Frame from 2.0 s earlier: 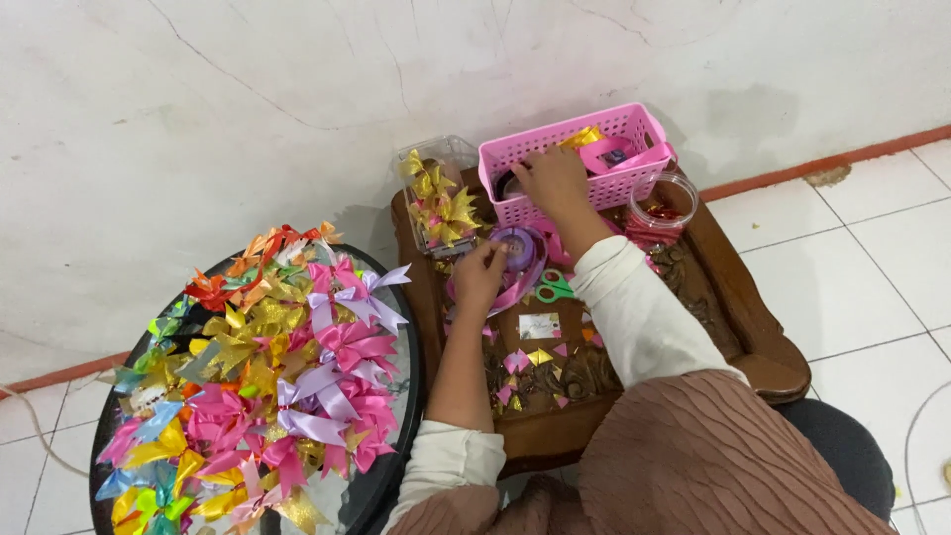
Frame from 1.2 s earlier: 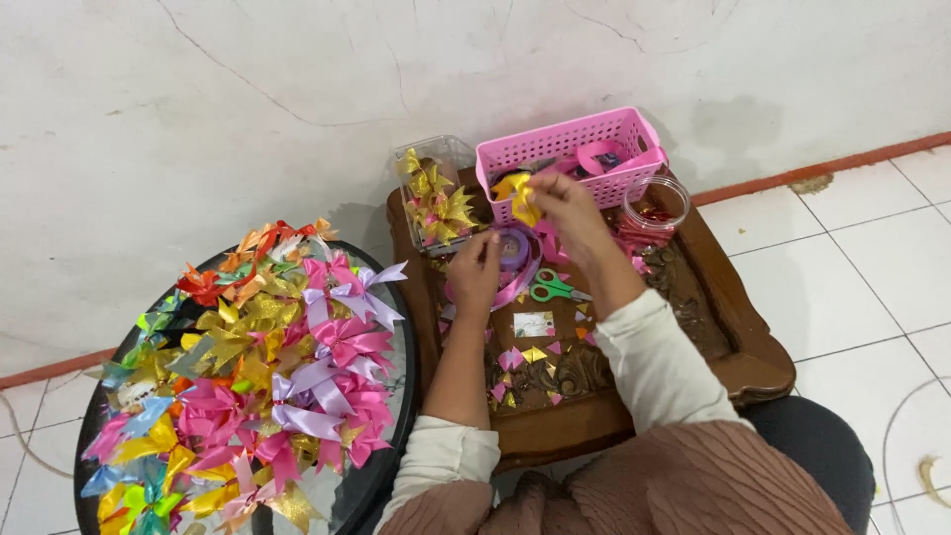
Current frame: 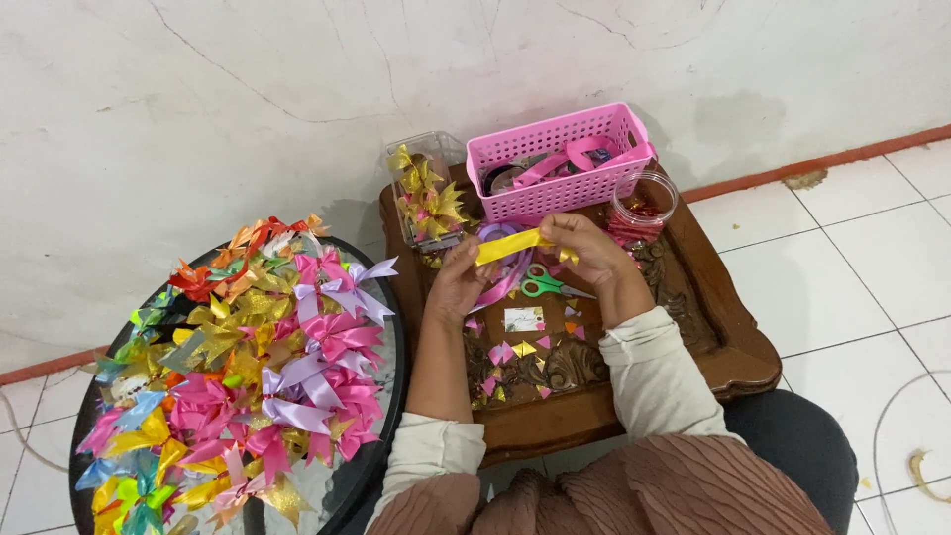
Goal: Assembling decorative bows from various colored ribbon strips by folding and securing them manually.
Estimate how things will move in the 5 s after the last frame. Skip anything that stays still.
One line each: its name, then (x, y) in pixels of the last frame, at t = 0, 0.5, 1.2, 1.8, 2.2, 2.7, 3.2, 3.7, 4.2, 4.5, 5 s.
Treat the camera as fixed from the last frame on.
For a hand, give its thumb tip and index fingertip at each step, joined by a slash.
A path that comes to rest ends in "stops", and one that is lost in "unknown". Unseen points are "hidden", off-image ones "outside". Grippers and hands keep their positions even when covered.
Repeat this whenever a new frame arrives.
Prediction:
yellow satin ribbon strip: (508, 245) (506, 231) (501, 228) (504, 225) (501, 226) (501, 232) (500, 234) (497, 232) (487, 232) (489, 232) (505, 246)
left hand: (477, 245)/(481, 257) (468, 250)/(469, 249) (493, 232)/(488, 235) (507, 236)/(500, 240) (501, 239)/(496, 237) (502, 241)/(499, 242) (506, 243)/(502, 242) (504, 244)/(501, 241) (495, 241)/(492, 235) (498, 242)/(493, 239) (510, 254)/(506, 250)
right hand: (537, 231)/(539, 234) (546, 233)/(545, 232) (503, 246)/(512, 242) (506, 238)/(513, 234) (502, 244)/(510, 244) (507, 239)/(511, 236) (505, 244)/(513, 241) (508, 246)/(511, 243) (510, 240)/(508, 243) (506, 247)/(506, 244) (509, 229)/(512, 215)

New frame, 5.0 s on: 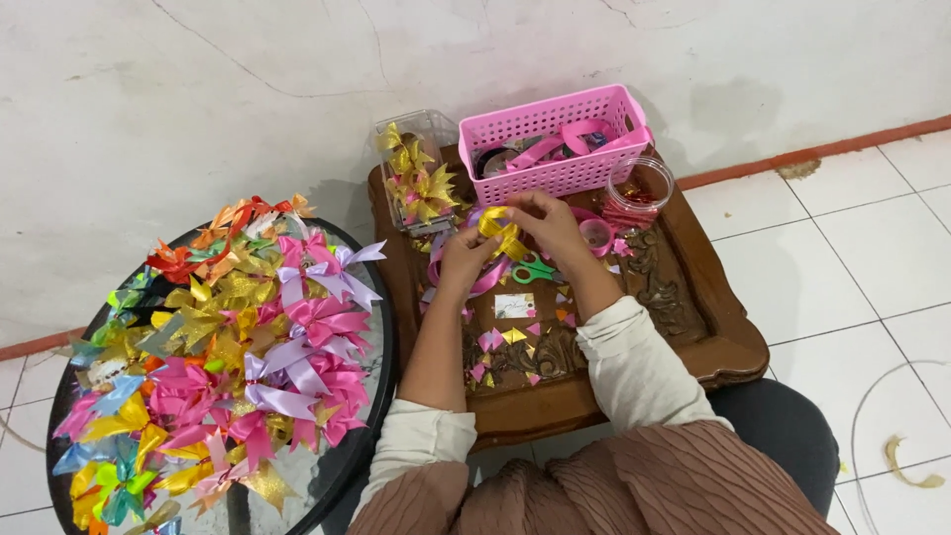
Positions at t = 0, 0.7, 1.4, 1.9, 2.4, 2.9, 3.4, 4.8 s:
left hand: (504, 238)/(500, 233) (488, 236)/(485, 232) (489, 232)/(486, 225) (506, 239)/(501, 232) (491, 234)/(486, 228) (488, 235)/(485, 228) (493, 239)/(495, 226) (497, 228)/(487, 211)
right hand: (503, 212)/(507, 198) (492, 230)/(492, 223) (486, 232)/(485, 213) (504, 218)/(501, 209) (501, 228)/(495, 225) (495, 229)/(493, 221) (503, 225)/(502, 198) (497, 216)/(504, 194)

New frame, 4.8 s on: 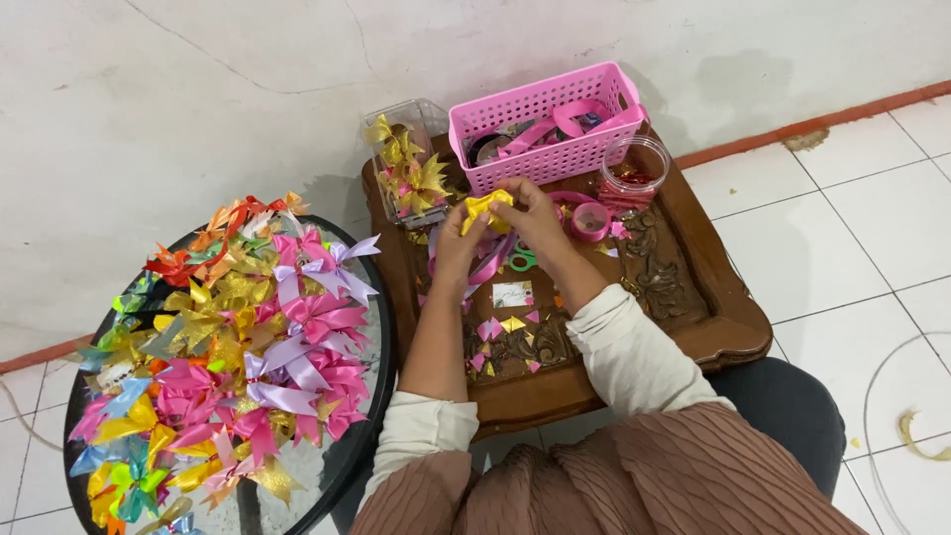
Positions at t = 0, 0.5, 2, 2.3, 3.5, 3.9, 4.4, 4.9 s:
yellow satin ribbon strip: (484, 207) (505, 227) (491, 208) (487, 206) (472, 204) (477, 204) stops
left hand: (489, 217)/(478, 200) (482, 215)/(483, 220) (480, 209)/(480, 211) (481, 211)/(482, 218) (478, 206)/(475, 214) (484, 210)/(479, 217) stops
right hand: (488, 205)/(495, 182) (495, 202)/(501, 206) (498, 197)/(500, 192) (490, 199)/(493, 196) (488, 211)/(483, 207) (490, 211)/(489, 208) (485, 211)/(488, 211) (488, 222)/(489, 216)

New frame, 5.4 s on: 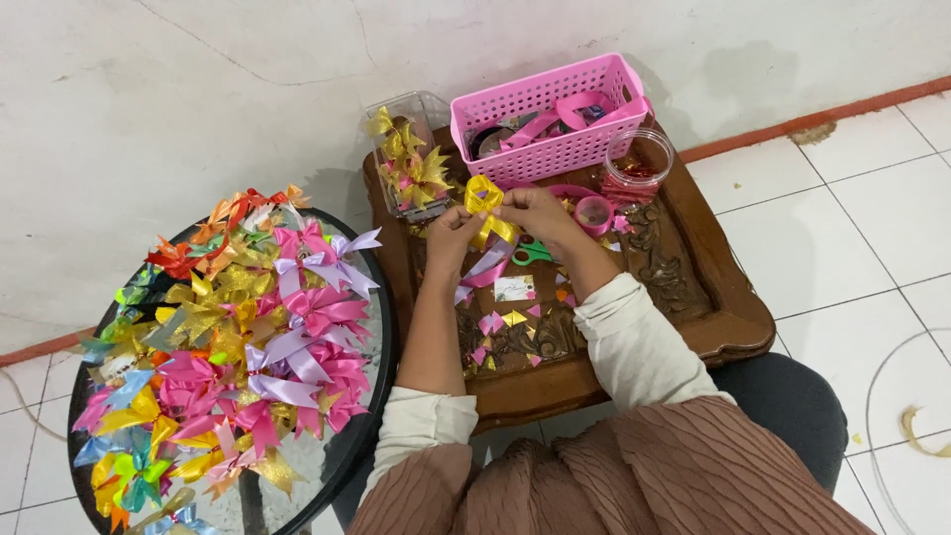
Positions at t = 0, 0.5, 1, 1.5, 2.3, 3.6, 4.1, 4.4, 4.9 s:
yellow satin ribbon strip: (486, 204) (494, 208) (501, 217) (475, 211) (472, 206) (477, 206) stops
right hand: (492, 213)/(495, 211) (494, 194)/(496, 177) (499, 193)/(497, 186) (478, 209)/(478, 204) (478, 207)/(476, 205) (485, 209)/(488, 178) (485, 205)/(488, 179) (490, 208)/(490, 176) (486, 209)/(492, 172)

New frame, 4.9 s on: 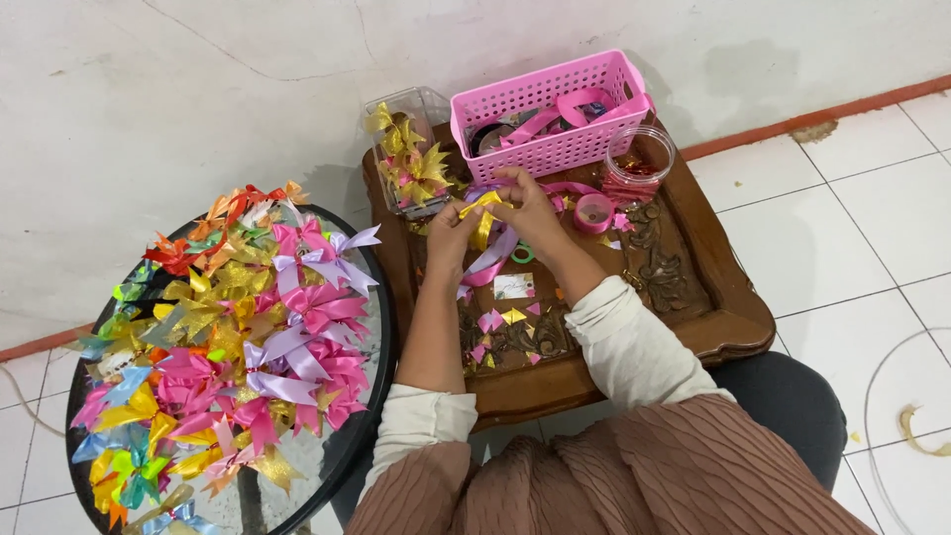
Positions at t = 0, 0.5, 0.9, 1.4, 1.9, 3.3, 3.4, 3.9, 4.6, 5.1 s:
yellow satin ribbon strip: (481, 210) (480, 205) (484, 205) (479, 201) (494, 201) (497, 197) (489, 196) (481, 194) (472, 189) (470, 190)
left hand: (479, 206)/(476, 207) (475, 204)/(472, 204) (480, 207)/(475, 200) (467, 199)/(458, 185) (461, 195)/(463, 183) (485, 203)/(482, 204) (480, 203)/(476, 202) (471, 200)/(466, 203) (481, 199)/(476, 198) (481, 199)/(477, 204)
right hand: (487, 209)/(493, 171) (482, 212)/(488, 180) (487, 213)/(487, 181) (494, 203)/(491, 179) (506, 205)/(494, 185) (502, 189)/(503, 185) (496, 199)/(498, 193) (491, 196)/(494, 191) (480, 197)/(484, 193) (482, 206)/(482, 199)

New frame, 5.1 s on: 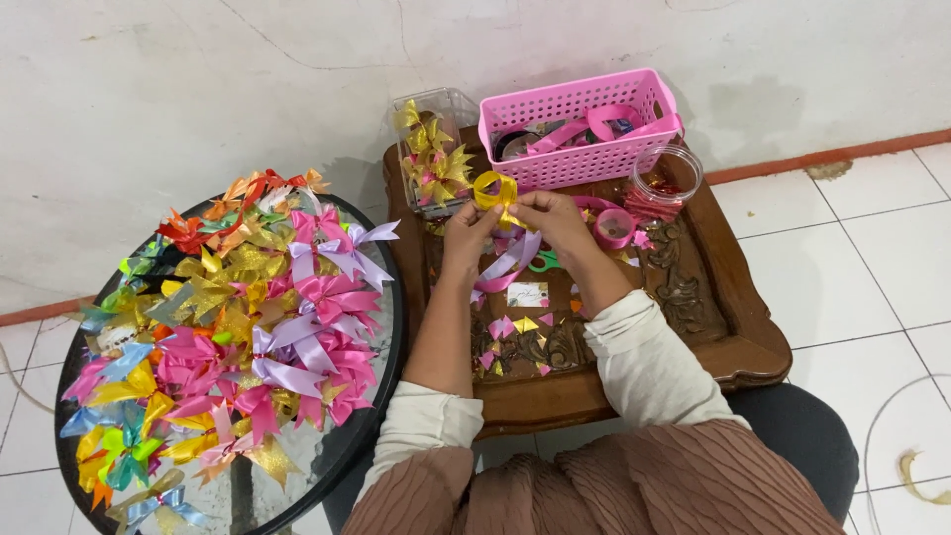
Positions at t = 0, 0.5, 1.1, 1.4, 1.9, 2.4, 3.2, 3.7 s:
yellow satin ribbon strip: (496, 193) (498, 198) (499, 202) (512, 213) (494, 212) (494, 210) (496, 211) (505, 201)
right hand: (506, 210)/(507, 204) (506, 211)/(506, 208) (516, 198)/(512, 198) (513, 194)/(519, 176) (504, 207)/(503, 202) (506, 213)/(503, 210) (503, 207)/(503, 201) (515, 200)/(514, 197)

